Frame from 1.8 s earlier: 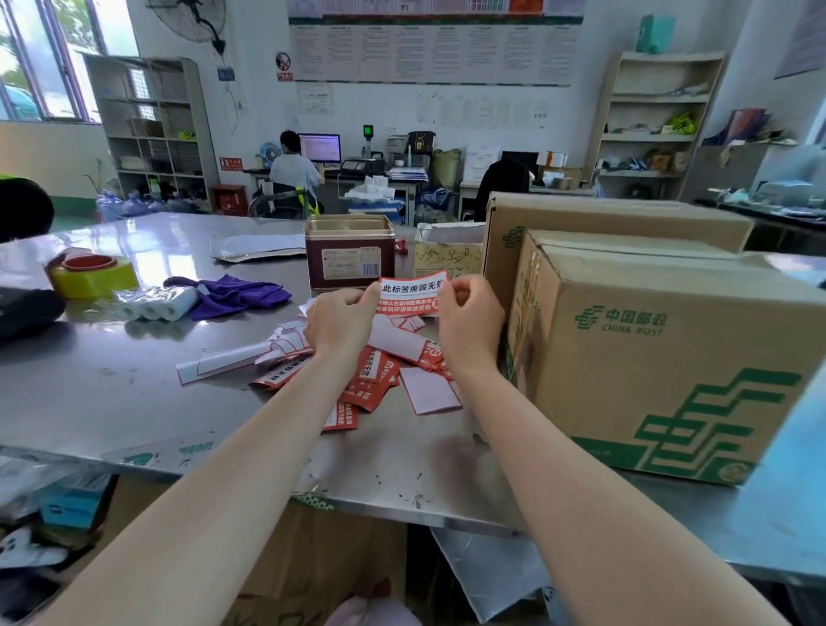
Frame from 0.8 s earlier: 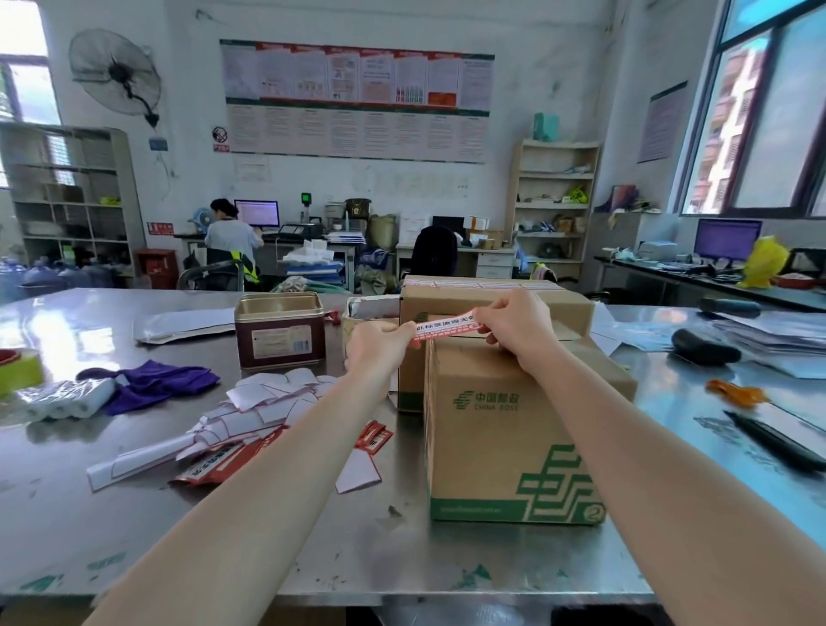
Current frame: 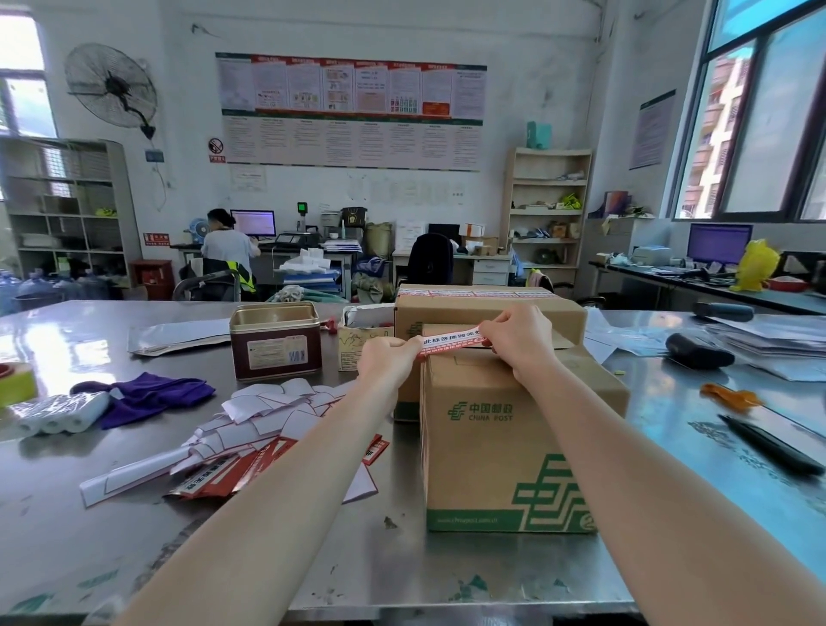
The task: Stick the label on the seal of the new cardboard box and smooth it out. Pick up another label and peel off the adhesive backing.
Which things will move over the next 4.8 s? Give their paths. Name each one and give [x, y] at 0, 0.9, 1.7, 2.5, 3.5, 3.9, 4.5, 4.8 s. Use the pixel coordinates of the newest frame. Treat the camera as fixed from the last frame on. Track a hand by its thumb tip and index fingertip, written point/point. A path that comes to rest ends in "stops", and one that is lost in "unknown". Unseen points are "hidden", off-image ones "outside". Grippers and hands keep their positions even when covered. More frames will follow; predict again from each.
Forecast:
red and white seal label: [452, 341] [454, 343] [477, 346] [445, 350] [450, 354] stops
red and white seal label: [308, 432] [308, 432] [308, 432] [308, 432] [311, 432] [344, 435] [350, 402] [332, 411]
left hand: [420, 333]/[422, 349] [429, 343]/[434, 346] [494, 345]/[488, 341] [418, 347]/[436, 358] [280, 442]/[280, 420] [331, 437]/[336, 411] [310, 396]/[314, 394] [312, 401]/[319, 398]
right hand: [488, 330]/[489, 346] [485, 332]/[487, 342] [514, 318]/[512, 332] [485, 353]/[473, 370] [347, 429]/[345, 425] [341, 441]/[357, 430] [361, 402]/[379, 385] [344, 412]/[353, 390]

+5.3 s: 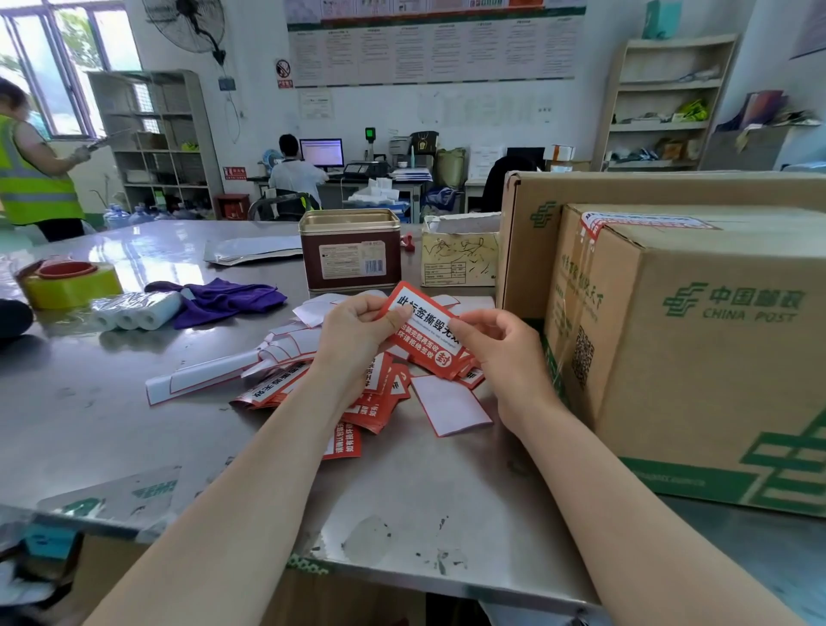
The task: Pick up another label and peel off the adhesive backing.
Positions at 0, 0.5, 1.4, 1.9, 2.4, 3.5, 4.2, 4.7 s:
red and white seal label: [425, 328] [445, 321] [435, 316] [437, 318] [460, 338] [457, 309] [435, 323] [436, 325]
left hand: [410, 306]/[405, 308] [395, 301]/[397, 303] [416, 303]/[423, 310] [406, 292]/[410, 317] [415, 306]/[426, 310] [428, 329]/[444, 328] [435, 324]/[445, 326] [439, 330]/[446, 327]
right hand: [454, 310]/[463, 309] [497, 303]/[489, 313] [466, 305]/[473, 310] [472, 306]/[475, 313] [504, 302]/[494, 298] [482, 315]/[493, 292] [437, 321]/[433, 319] [443, 321]/[439, 321]

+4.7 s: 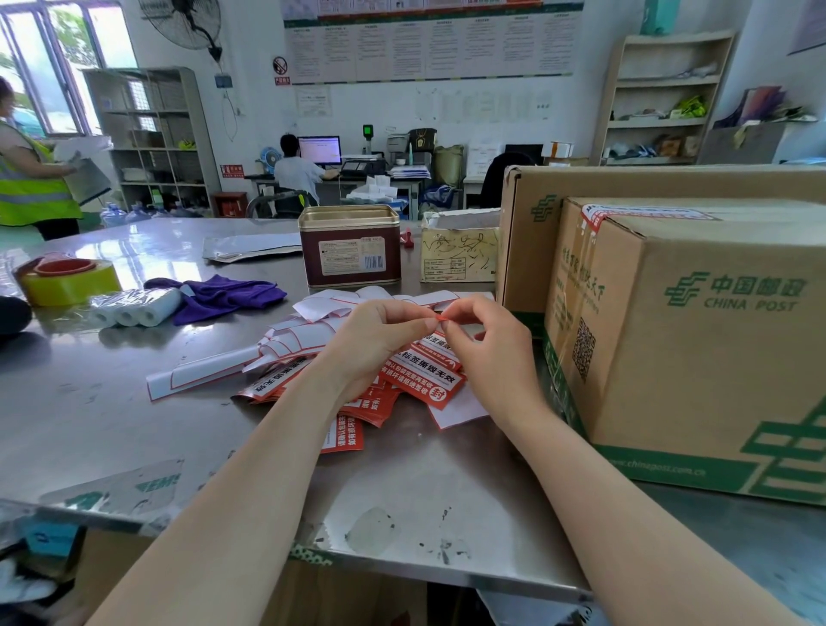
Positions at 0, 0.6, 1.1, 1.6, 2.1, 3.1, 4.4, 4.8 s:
white label backing paper: hidden hidden hidden [441, 318] [429, 315] hidden [403, 300] [365, 292]
left hand: [440, 323]/[447, 320] [437, 318]/[444, 317] [439, 320]/[441, 320] [436, 321]/[439, 320] [405, 314]/[407, 300] [410, 329]/[436, 325] [370, 283]/[377, 279] [349, 288]/[368, 303]
right hand: [445, 315]/[440, 315] [433, 312]/[434, 312] [446, 301]/[442, 307] [453, 296]/[445, 305] [459, 310]/[447, 295] [452, 322]/[440, 309] [449, 320]/[436, 297] [459, 316]/[450, 294]

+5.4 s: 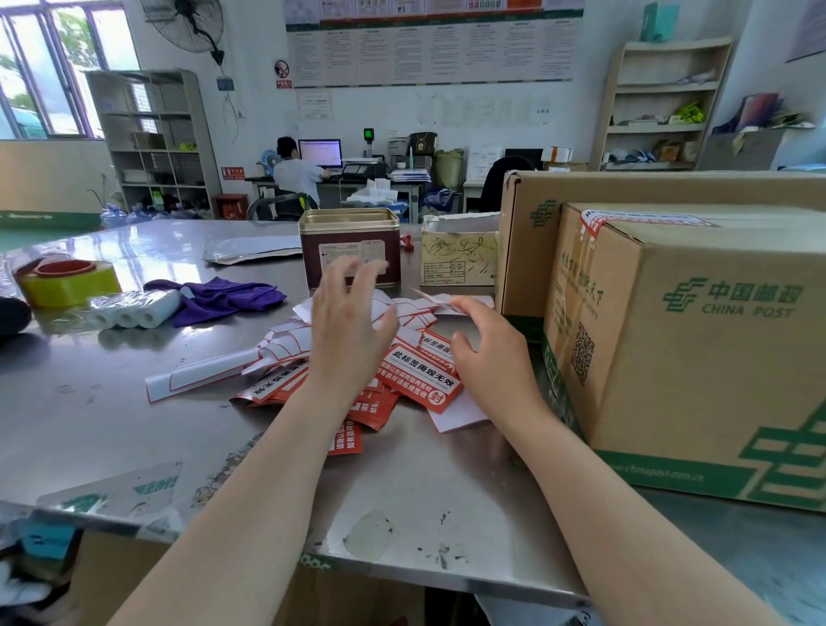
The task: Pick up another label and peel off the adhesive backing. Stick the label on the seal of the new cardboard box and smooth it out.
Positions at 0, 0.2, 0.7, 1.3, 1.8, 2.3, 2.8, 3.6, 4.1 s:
red and white seal label: [434, 299] [434, 310] [430, 318] [440, 320] [425, 311] [440, 306] [417, 306] [477, 185] [702, 166]
left hand: [392, 306]/[381, 266] [418, 319]/[417, 295] [420, 327]/[418, 315] [426, 319]/[423, 319] [363, 274]/[397, 303] [396, 285]/[401, 295] [373, 285]/[380, 301] [436, 206]/[422, 237] [618, 176]/[570, 190]
right hand: [454, 324]/[452, 290] [454, 329]/[446, 300] [451, 336]/[443, 306] [465, 326]/[466, 295] [489, 276]/[459, 291] [479, 298]/[471, 305] [459, 297]/[455, 302] [520, 147]/[528, 183] [789, 143]/[774, 163]

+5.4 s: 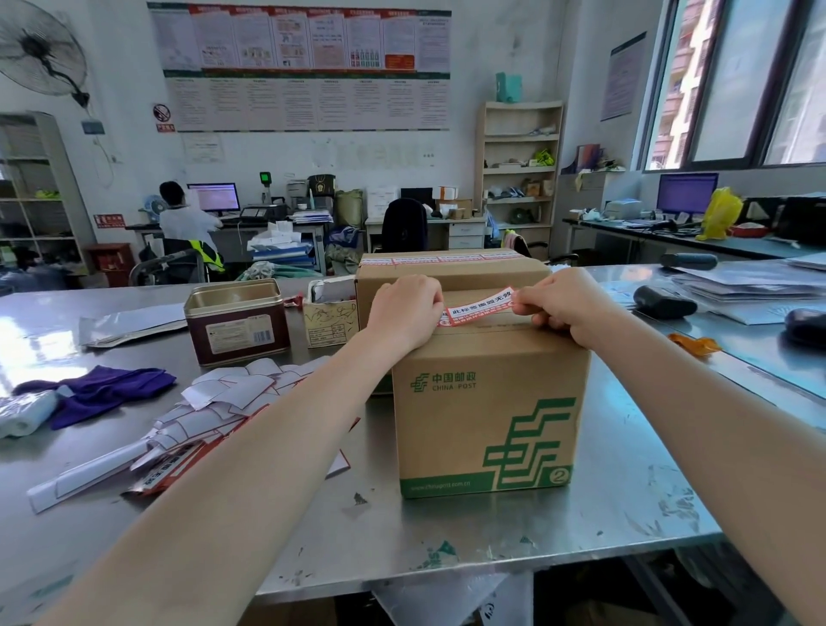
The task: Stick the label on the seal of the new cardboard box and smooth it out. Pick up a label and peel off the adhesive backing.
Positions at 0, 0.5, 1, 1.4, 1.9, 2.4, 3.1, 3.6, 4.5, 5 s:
red and white seal label: [476, 307] [491, 311] [504, 315] [512, 310] [471, 315] [493, 313] stops
red and white seal label: [289, 441] [289, 441] [289, 441] [289, 441] [289, 441] [289, 441] [296, 419] [284, 398] [305, 405] [297, 412]
left hand: [437, 294]/[438, 304] [495, 329]/[471, 309] [531, 334]/[492, 308] [536, 328]/[525, 312] [459, 308]/[457, 311] [282, 359]/[286, 345] [273, 423]/[273, 425] [259, 403]/[261, 405] [261, 407]/[266, 408] [275, 421]/[279, 423]
right hand: [514, 295]/[514, 308] [516, 303]/[516, 318] [559, 289]/[546, 298] [556, 285]/[538, 303] [505, 322]/[479, 331] [320, 378]/[292, 366] [286, 432]/[306, 394] [304, 394]/[317, 383] [336, 383]/[331, 371] [318, 386]/[313, 376]

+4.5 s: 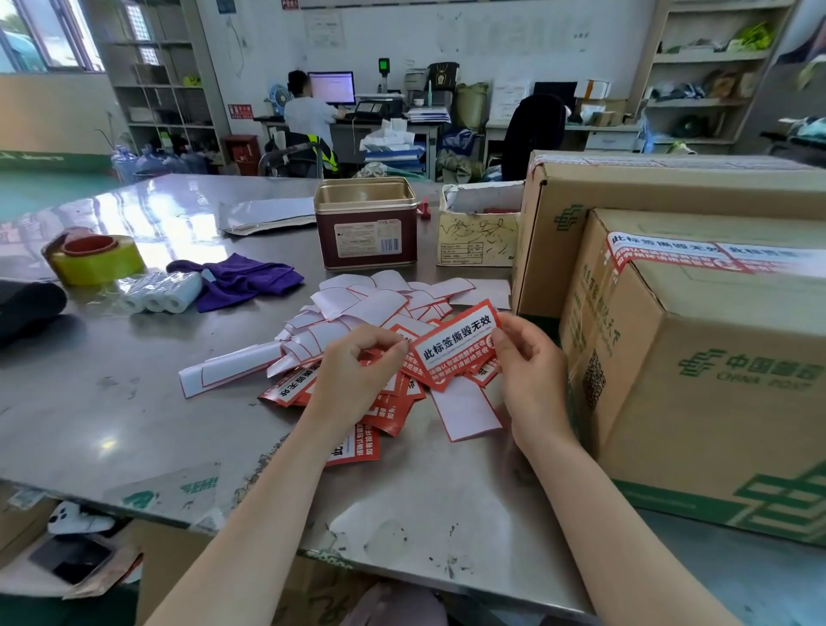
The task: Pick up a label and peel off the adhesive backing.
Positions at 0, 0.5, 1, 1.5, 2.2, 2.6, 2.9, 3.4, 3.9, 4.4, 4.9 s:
red and white seal label: [457, 343] [452, 354] [436, 356] [421, 353] [428, 348] [428, 350] [428, 350] [429, 351] [430, 352] [426, 355] [430, 331]
left hand: [407, 338]/[413, 340] [423, 358]/[431, 364] [414, 347]/[424, 352] [419, 348]/[428, 352] [421, 358]/[430, 360] [425, 357]/[429, 352] [429, 355]/[427, 346] [430, 356]/[430, 337] [429, 355]/[435, 336] [415, 359]/[430, 356] [414, 358]/[435, 354]
right hand: [498, 322]/[493, 306] [478, 324]/[472, 309] [417, 358]/[422, 330] [424, 361]/[420, 353] [432, 347]/[432, 336] [427, 355]/[424, 333] [431, 350]/[431, 335] [432, 350]/[432, 340] [433, 350]/[431, 341] [436, 355]/[432, 346] [420, 350]/[430, 326]

